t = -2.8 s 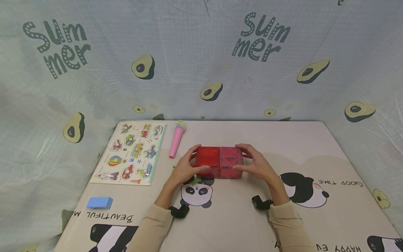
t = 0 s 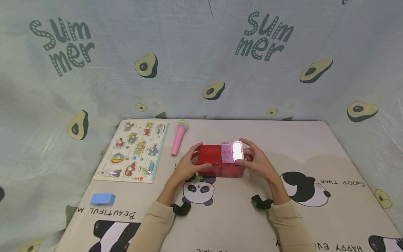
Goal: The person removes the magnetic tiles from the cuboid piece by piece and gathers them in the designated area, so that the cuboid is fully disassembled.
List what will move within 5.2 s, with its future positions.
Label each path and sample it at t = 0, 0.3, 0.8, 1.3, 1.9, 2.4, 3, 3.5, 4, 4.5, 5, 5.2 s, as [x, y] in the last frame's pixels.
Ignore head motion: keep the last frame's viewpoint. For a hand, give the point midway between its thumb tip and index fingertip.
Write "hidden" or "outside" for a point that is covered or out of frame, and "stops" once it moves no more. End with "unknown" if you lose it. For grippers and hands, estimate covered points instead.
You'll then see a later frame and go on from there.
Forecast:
pink square magnetic tile: [232, 152] [234, 150] [241, 142] [247, 134] [251, 130] [253, 131] stops
right hand: [235, 151] [237, 149] [244, 139] [251, 134] [255, 131] [257, 132] [259, 133] [260, 136] [260, 137] [261, 134] [258, 130] [257, 130]

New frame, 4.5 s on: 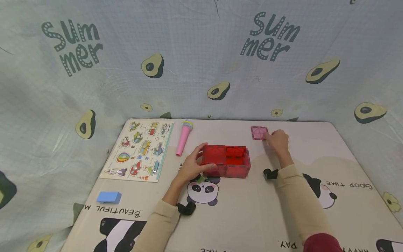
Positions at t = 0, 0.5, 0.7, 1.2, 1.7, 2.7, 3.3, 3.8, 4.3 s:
right hand: [266, 135] [263, 131] [262, 130] [257, 133] [251, 137] [242, 149] [243, 150] [243, 151] [249, 151]

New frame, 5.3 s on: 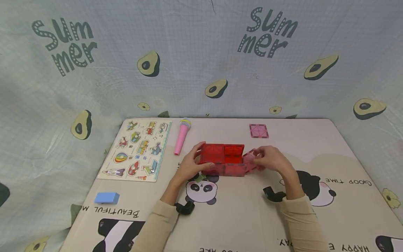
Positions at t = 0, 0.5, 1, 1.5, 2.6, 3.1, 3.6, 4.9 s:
pink square magnetic tile: [250, 160] [251, 160] [252, 159] [254, 153] [270, 136] [282, 131] stops
right hand: [250, 158] [251, 162] [254, 160] [257, 156] [272, 139] [283, 133] [286, 133] [282, 136]

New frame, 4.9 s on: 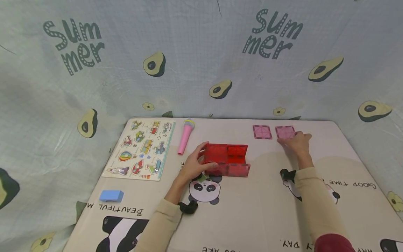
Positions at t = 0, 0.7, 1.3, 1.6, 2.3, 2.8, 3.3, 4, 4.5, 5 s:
right hand: [286, 138] [285, 137] [288, 134] [286, 133] [278, 131] [270, 132] [263, 134] [256, 139] [249, 144] [244, 149]

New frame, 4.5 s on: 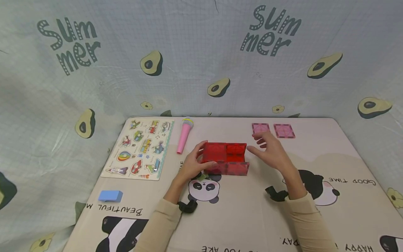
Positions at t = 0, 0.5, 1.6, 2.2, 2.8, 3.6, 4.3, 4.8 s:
pink square magnetic tile: [237, 169] [237, 169] [237, 169] [237, 168] [237, 169] [239, 169] [243, 168] [247, 164]
right hand: [248, 143] [243, 148] [236, 161] [239, 166] [241, 168] [244, 169] [247, 168] [249, 163]

